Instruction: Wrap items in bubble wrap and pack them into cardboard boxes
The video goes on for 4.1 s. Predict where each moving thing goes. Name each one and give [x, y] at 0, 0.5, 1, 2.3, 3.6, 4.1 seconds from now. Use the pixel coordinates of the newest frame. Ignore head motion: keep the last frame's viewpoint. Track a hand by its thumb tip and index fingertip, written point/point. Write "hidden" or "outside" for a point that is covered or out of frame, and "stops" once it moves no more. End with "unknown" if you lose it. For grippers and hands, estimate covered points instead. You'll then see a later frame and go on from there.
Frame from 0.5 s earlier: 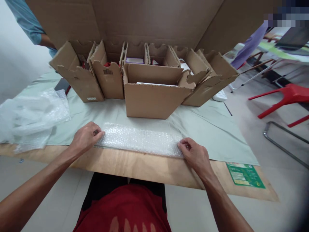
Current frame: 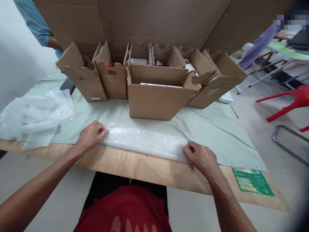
bubble wrap sheet: [145, 143] [147, 143] [146, 144] [99, 147] [109, 133] [112, 132]
left hand: [107, 130]/[104, 134] [110, 128]/[108, 124] [111, 130]/[109, 131] [84, 179]/[83, 183] [80, 163]/[84, 149] [99, 147]/[102, 138]
right hand: [187, 147]/[189, 153] [184, 138]/[186, 136] [182, 142]/[182, 140] [112, 99]/[107, 100] [115, 155]/[109, 158] [116, 147]/[117, 137]

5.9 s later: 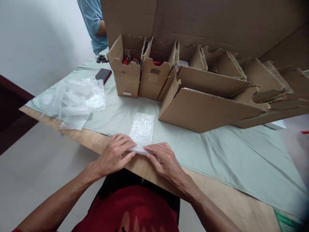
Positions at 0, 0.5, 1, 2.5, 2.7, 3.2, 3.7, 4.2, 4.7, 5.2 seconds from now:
bubble wrap sheet: [141, 135] [141, 142] [142, 139] hidden [201, 90] [182, 84] [177, 98] [179, 99] [179, 98] [180, 93]
cardboard box with Super Meal carton: [203, 104] [203, 104] [203, 104] [215, 105] [210, 106] [206, 106] [207, 106] [209, 106] [208, 106] [205, 107]
left hand: [134, 150]/[137, 145] [135, 149]/[139, 141] [131, 138]/[129, 130] [180, 107]/[189, 104] [179, 105]/[189, 101] [179, 105]/[189, 100] [178, 105]/[183, 103] [178, 105]/[184, 103] [178, 105]/[183, 102] [180, 112]/[171, 92]
right hand: [148, 151]/[142, 148] [147, 151]/[142, 144] [150, 146]/[147, 139] unknown

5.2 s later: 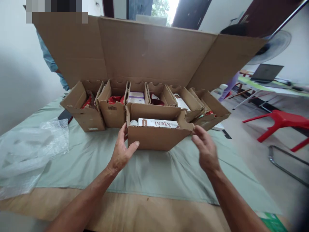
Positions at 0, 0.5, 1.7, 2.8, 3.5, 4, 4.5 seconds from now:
bubble wrap sheet: [134, 123] [134, 148] [121, 145] [161, 153] [216, 208] [278, 222] outside
cardboard box with Super Meal carton: [157, 130] [169, 150] [152, 161] [194, 176] [217, 183] [255, 191] [287, 200]
left hand: [137, 140]/[127, 123] [140, 168]/[131, 145] [121, 174]/[113, 151] [156, 182]/[148, 157] [181, 206]/[173, 183] unknown
right hand: [192, 133]/[193, 125] [185, 169]/[185, 153] [175, 188]/[182, 163] [204, 207]/[219, 178] [238, 211]/[233, 188] outside/[261, 213] [241, 217]/outside

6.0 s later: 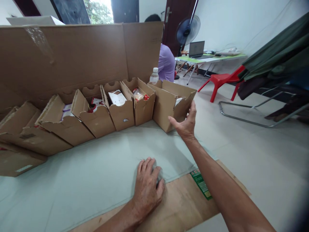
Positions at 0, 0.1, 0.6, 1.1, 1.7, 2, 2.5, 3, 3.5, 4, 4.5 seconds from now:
bubble wrap sheet: hidden [174, 100] [163, 95] [162, 95] [162, 95] hidden hidden hidden hidden hidden hidden
cardboard box with Super Meal carton: hidden [168, 103] [160, 98] stops
cardboard box with red snack bag: [141, 101] [141, 101] [141, 101] [141, 101] [138, 103] [142, 111] [189, 177] [134, 175] [64, 145] [73, 138] [56, 146]
left hand: [158, 180]/[161, 170] [157, 180]/[161, 170] [158, 180]/[161, 170] [158, 180]/[162, 171] [158, 180]/[160, 166] [147, 165]/[142, 151] [146, 163]/[138, 143] [108, 186]/[105, 163] [65, 165]/[57, 153] [67, 167]/[56, 152] outside

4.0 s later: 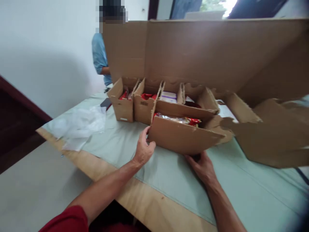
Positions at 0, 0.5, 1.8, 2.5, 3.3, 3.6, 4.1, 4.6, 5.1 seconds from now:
cardboard box with red snack bag: [186, 131] [180, 133] stops
bubble wrap sheet: hidden [83, 122] [87, 118] [126, 137] [172, 158] [162, 178] [162, 202] [161, 180] [160, 180]
left hand: [153, 142]/[150, 127] [106, 135]/[108, 127] [93, 120]/[90, 109] [114, 134]/[116, 124] [148, 166]/[149, 170] [151, 174]/[146, 183] [153, 182]/[150, 191] [131, 158]/[132, 156] [131, 153]/[132, 152]
right hand: [185, 154]/[190, 149] [192, 152]/[194, 149] unknown

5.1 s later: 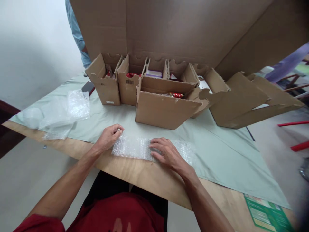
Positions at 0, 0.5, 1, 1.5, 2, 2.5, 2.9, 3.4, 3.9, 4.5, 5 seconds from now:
bubble wrap sheet: [151, 150] [151, 149] [148, 151] [145, 142] [147, 142] [149, 150] [147, 149] [148, 149] [146, 149] [145, 150] [145, 145]
left hand: [122, 133]/[123, 132] [122, 128]/[123, 130] [122, 133]/[123, 131] [114, 125]/[113, 128] [118, 126]/[115, 116] [117, 131]/[116, 119] [138, 146]/[140, 135] [122, 144]/[120, 131] [135, 160]/[137, 146] [143, 174]/[147, 158] [133, 155]/[139, 156]
right hand: [152, 152]/[149, 149] [150, 147]/[147, 147] [156, 144]/[155, 148] [186, 140]/[185, 143] [181, 137]/[182, 135] [187, 144]/[188, 138] [154, 152]/[151, 141] [180, 158]/[183, 146] [167, 167]/[165, 154] [190, 177]/[183, 171] [193, 164]/[188, 164]

